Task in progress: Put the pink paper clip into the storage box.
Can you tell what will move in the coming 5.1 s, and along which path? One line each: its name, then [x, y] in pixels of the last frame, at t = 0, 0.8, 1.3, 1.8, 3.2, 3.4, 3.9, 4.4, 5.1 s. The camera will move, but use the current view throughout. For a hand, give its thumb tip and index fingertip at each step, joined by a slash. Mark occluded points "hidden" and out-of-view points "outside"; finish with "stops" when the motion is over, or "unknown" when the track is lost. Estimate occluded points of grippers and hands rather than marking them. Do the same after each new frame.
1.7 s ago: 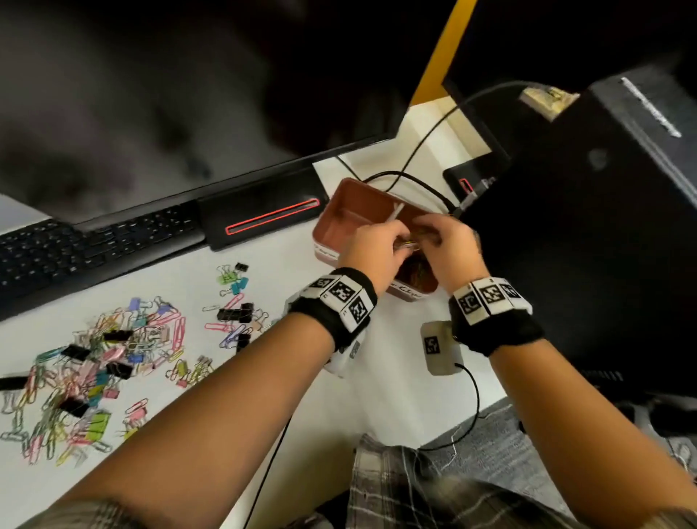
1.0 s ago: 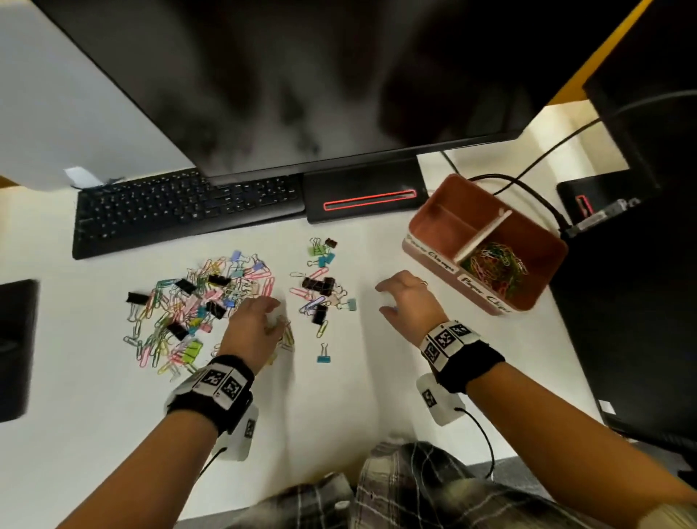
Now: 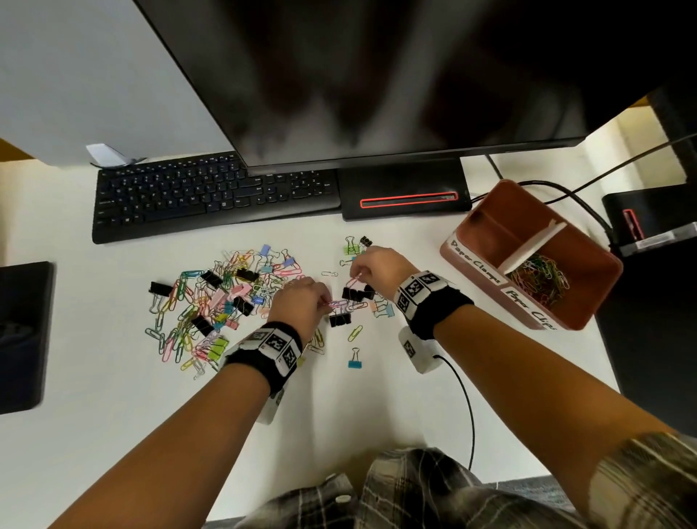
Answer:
pink and purple paper clips: hidden [333, 279] [336, 279] [291, 268] [264, 300] [254, 297] [253, 319] [479, 288] hidden
left hand: [331, 304]/[328, 301] [325, 274]/[331, 259] [326, 276]/[325, 277] [285, 271]/[290, 268] [261, 307]/[267, 302] [250, 306]/[251, 302] [256, 323]/[255, 322] [474, 296]/[472, 287] [387, 285]/[395, 266]
right hand: [361, 276]/[354, 276] [364, 336]/[355, 306] [357, 319]/[357, 318] [359, 332]/[350, 323] [296, 306]/[297, 304] [298, 306]/[297, 304] [300, 306]/[302, 303] [511, 286]/[510, 278] [480, 289]/[471, 284]

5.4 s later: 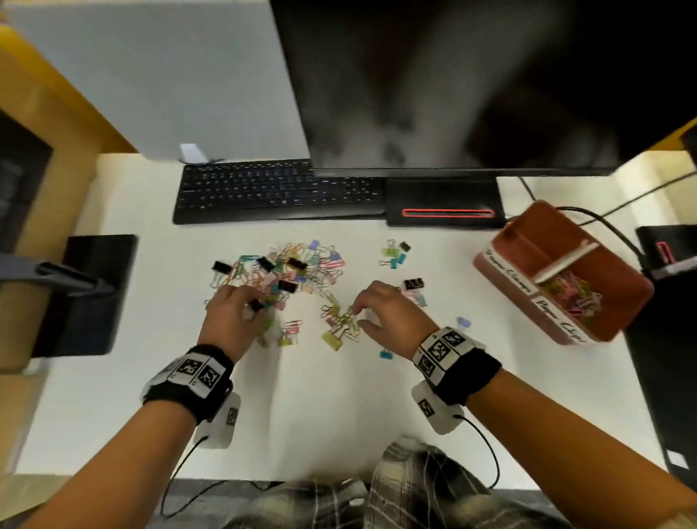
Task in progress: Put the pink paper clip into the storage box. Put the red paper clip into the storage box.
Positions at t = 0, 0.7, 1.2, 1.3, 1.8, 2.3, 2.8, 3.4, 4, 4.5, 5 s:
bunch of pink paper clips: hidden hidden hidden hidden [246, 275] [340, 257] [609, 271] hidden hidden hidden hidden
bunch of yellow and colored paper clips: hidden hidden hidden hidden [300, 272] [421, 251] hidden hidden hidden hidden hidden
bunch of red and pink paper clips: hidden hidden hidden hidden hidden hidden hidden hidden [236, 290] [235, 285] [203, 272]
small bunch of colored paper clips: hidden hidden hidden hidden hidden hidden hidden hidden hidden [283, 275] [235, 258]
left hand: [263, 318]/[260, 301] [231, 301]/[231, 291] [253, 285]/[248, 252] [250, 286]/[253, 260] [249, 281]/[252, 275] [345, 268]/[349, 257] [619, 289]/[611, 263] [283, 282]/[278, 271] [236, 300]/[225, 288] [231, 295]/[231, 286] [205, 276]/[203, 273]
right hand: [360, 321]/[355, 313] [281, 315]/[274, 289] [284, 278]/[281, 240] [285, 273]/[282, 250] [300, 269]/[298, 268] [419, 260]/[419, 247] [627, 274]/[622, 261] [400, 270]/[389, 258] [277, 284]/[271, 268] [292, 281]/[286, 260] [241, 266]/[236, 262]

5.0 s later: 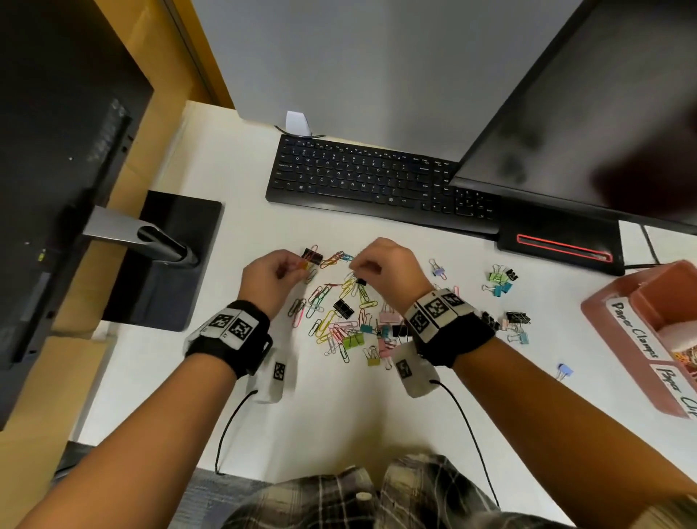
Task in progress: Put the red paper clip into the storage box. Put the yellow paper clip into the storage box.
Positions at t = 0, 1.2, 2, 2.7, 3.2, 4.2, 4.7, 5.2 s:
bunch of red and pink paper clips: [305, 265] [306, 302] [684, 338] hidden hidden hidden hidden hidden
small bunch of colored paper clips: [350, 260] hidden outside hidden hidden hidden hidden hidden
large black binder clip: [313, 256] [313, 256] [313, 256] [313, 256] [313, 256] [313, 256] [308, 266] [295, 244]
left hand: [308, 270]/[304, 265] [297, 310]/[298, 307] [678, 348]/[676, 341] [587, 305]/[587, 298] [308, 247]/[301, 226] [297, 245]/[300, 249] [298, 267]/[322, 241] [290, 260]/[298, 227]
right hand: [356, 269]/[349, 263] [350, 287]/[349, 285] outside [637, 323]/[621, 313] [373, 273]/[360, 255] [354, 297]/[358, 296] [331, 288]/[329, 277] [333, 293]/[331, 289]

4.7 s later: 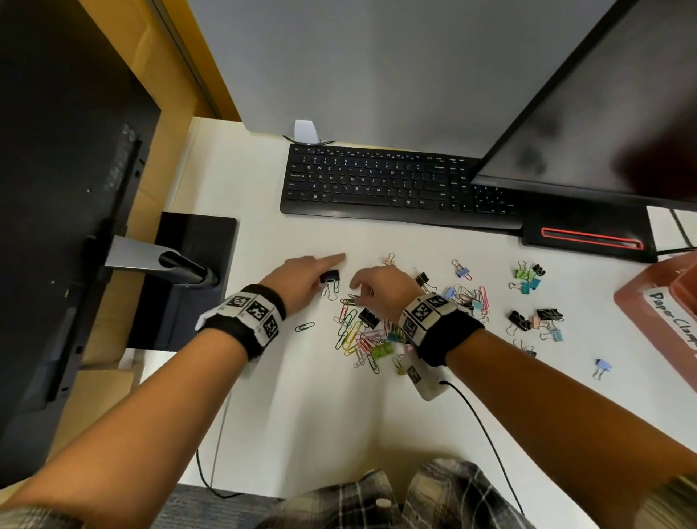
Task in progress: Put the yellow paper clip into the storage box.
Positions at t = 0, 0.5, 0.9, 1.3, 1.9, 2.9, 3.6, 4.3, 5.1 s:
bunch of mostly yellow paper clips: hidden hidden hidden hidden hidden [348, 327] [347, 325] [361, 313] hidden
bunch of mixed paper clips: hidden hidden hidden [350, 291] [357, 338] [381, 361] [368, 326] [392, 305] hidden
large black binder clip: [329, 277] [314, 256] stops
left hand: [319, 279]/[341, 251] [311, 272]/[316, 238] [329, 288]/[323, 276] [319, 285]/[326, 289] [309, 337]/[307, 338] [352, 351]/[343, 302] [340, 328]/[340, 324] [363, 320]/[357, 327] outside
right hand: [355, 298]/[351, 286] [357, 303]/[355, 299] [341, 282]/[331, 274] [354, 288]/[353, 288] [356, 342]/[353, 340] [381, 369]/[381, 366] [373, 326]/[370, 324] [400, 313]/[396, 310] outside

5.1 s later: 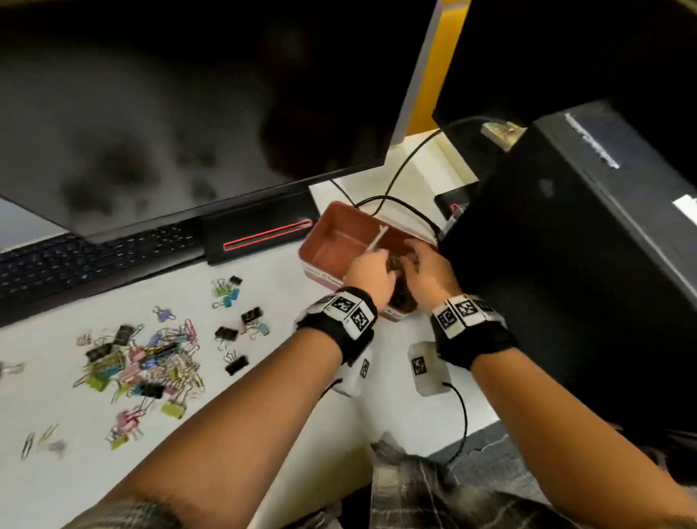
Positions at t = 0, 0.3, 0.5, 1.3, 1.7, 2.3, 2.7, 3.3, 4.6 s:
small bunch of yellow paper clips: hidden hidden hidden hidden hidden hidden [37, 425] [55, 439] [63, 390]
left hand: [393, 268]/[389, 260] [310, 280]/[312, 265] [153, 328]/[148, 309] [49, 444]/[49, 430] [41, 437]/[51, 430] [32, 439]/[44, 436] [32, 437]/[36, 428] [48, 452]/[55, 425] [54, 394]/[53, 397]
right hand: [403, 258]/[402, 244] [341, 274]/[335, 267] [248, 321]/[242, 309] [70, 407]/[68, 384] [103, 371]/[99, 359] [122, 357]/[125, 358] [124, 335]/[125, 332] [108, 371]/[115, 362] [89, 364]/[98, 362]

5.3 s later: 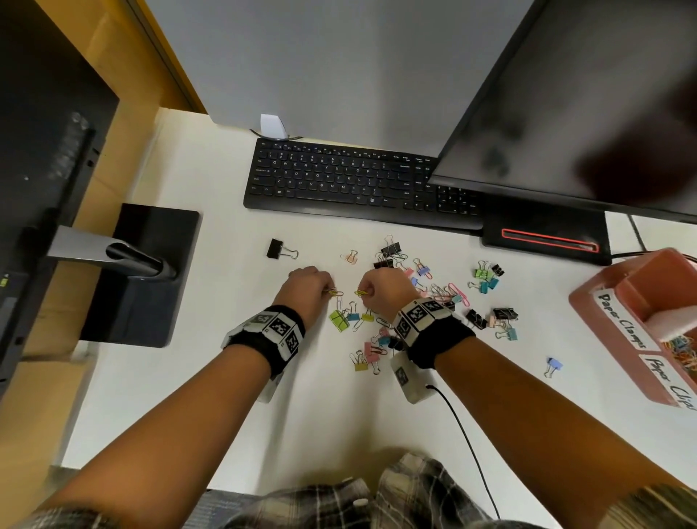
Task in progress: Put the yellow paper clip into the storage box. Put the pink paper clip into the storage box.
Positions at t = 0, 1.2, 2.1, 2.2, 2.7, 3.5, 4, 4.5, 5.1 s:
small bunch of yellow paper clips: [333, 293] [323, 305] [572, 312] [680, 342] hidden hidden hidden hidden hidden
yellow paper clip: [363, 292] [373, 316] [656, 327] outside hidden hidden hidden hidden hidden
green binder clip: [339, 321] [339, 321] [339, 321] [339, 321] [339, 321] [329, 316] hidden hidden [307, 306]
left hand: [326, 289]/[330, 287] [318, 304]/[317, 304] [572, 314]/[568, 314] [686, 347]/[680, 344] outside [345, 323]/[333, 302] [334, 300]/[325, 286] [337, 292]/[338, 295] [356, 323]/[357, 322]
right hand: [368, 293]/[362, 291] [380, 314]/[375, 310] [647, 334]/[650, 328] outside outside [401, 257]/[396, 241] [433, 266]/[424, 264] [411, 296]/[402, 289] [419, 302]/[416, 302]

